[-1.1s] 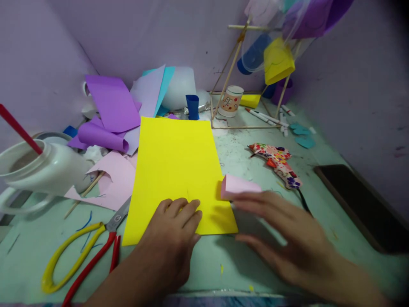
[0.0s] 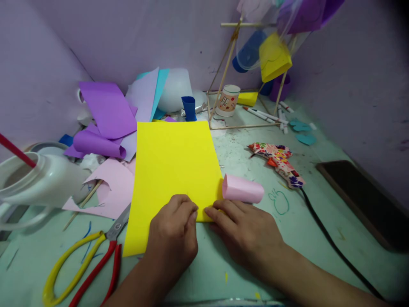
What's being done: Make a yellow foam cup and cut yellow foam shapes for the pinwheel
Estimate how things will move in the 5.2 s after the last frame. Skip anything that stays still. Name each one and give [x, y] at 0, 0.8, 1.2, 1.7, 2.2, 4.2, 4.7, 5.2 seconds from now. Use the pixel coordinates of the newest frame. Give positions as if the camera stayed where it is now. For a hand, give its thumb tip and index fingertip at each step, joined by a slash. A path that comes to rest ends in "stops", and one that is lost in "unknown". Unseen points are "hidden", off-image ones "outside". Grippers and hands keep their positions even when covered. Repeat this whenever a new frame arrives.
large yellow foam sheet: [174, 175] [171, 172] [170, 171] [168, 175] [167, 171] [169, 159] [178, 167] [177, 171]
left hand: [192, 212]/[198, 214] [199, 206]/[199, 211] [186, 194]/[186, 189] [186, 215]/[198, 189] [178, 205]/[186, 182] [184, 181]/[184, 167] [194, 211]/[202, 212] [186, 194]/[188, 183]
right hand: [214, 219]/[207, 214] [210, 205]/[206, 204] [209, 186]/[207, 188] [208, 179]/[209, 185] [208, 187]/[200, 183] [225, 198]/[218, 204] [212, 191]/[207, 180] [223, 205]/[219, 193]

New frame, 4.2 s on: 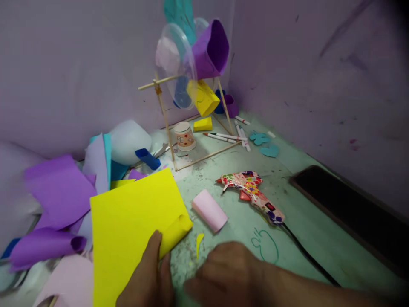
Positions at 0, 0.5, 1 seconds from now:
large yellow foam sheet: [134, 235] [131, 267] [138, 261]
left hand: [158, 256]/[156, 234] outside [157, 286]/[158, 266]
right hand: [199, 286]/[193, 295] [177, 289]/[175, 260] [195, 303]/[190, 278]

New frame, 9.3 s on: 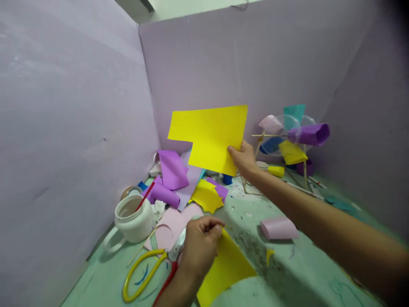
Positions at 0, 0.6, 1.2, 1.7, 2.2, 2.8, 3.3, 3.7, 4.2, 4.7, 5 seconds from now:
large yellow foam sheet: [212, 136] [191, 160] [191, 167] stops
small yellow foam rectangle: [225, 267] [230, 257] [233, 258] [268, 278] [262, 249] [264, 255] [259, 260] [263, 265] [262, 255] [276, 278] [274, 285]
left hand: [222, 228]/[227, 228] [219, 229]/[227, 228] [229, 229]/[226, 229] [230, 234]/[227, 237] [242, 245]/[233, 230] [253, 244]/[243, 250] [242, 238]/[227, 248] [240, 236]/[230, 238] [228, 242]/[232, 222] [251, 289]/[266, 301] outside
right hand: [228, 146]/[228, 139] [206, 153]/[214, 139] unknown

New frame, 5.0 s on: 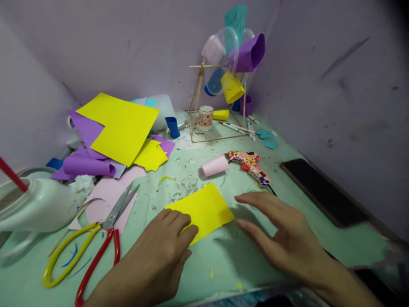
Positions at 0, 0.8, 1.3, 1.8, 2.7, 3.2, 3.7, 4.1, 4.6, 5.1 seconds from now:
small yellow foam rectangle: [201, 212] [198, 216] [196, 226] [204, 233] [206, 223] [202, 229] [198, 231] [197, 227] stops
left hand: [186, 246]/[197, 242] [194, 244]/[208, 238] [166, 245]/[173, 244] [171, 230]/[174, 213] [215, 264]/[222, 232] [199, 269]/[214, 252] [192, 277]/[202, 272] [187, 251]/[192, 267] [187, 240]/[189, 255] [192, 256]/[196, 239]
right hand: [240, 218]/[234, 200] [217, 250]/[208, 255] [217, 254]/[211, 256] [218, 269]/[219, 259] [224, 236]/[223, 231] [233, 258]/[225, 257] [216, 260]/[214, 264] [213, 253]/[213, 254] [219, 252]/[203, 249] [216, 247]/[204, 243]

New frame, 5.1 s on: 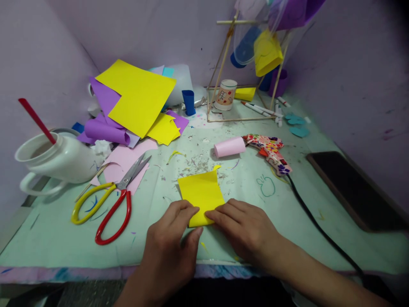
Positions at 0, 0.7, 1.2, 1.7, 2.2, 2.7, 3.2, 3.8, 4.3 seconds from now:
small yellow foam rectangle: [201, 199] [206, 204] [211, 203] [214, 204] [213, 202] [211, 195] [210, 195] [206, 193] [205, 192]
left hand: [194, 224]/[200, 211] [181, 197]/[187, 178] [191, 216]/[195, 213] [196, 217]/[206, 218] [197, 228]/[210, 223] [202, 206]/[206, 198] [208, 220]/[212, 209] [197, 208]/[203, 209] [203, 214]/[203, 206]
right hand: [219, 221]/[207, 216] [233, 186]/[225, 197] [223, 238]/[215, 229] [228, 236]/[222, 231] [226, 231]/[224, 231] [232, 220]/[213, 208] [218, 224]/[216, 216] [226, 216]/[220, 209] [219, 210]/[213, 209]

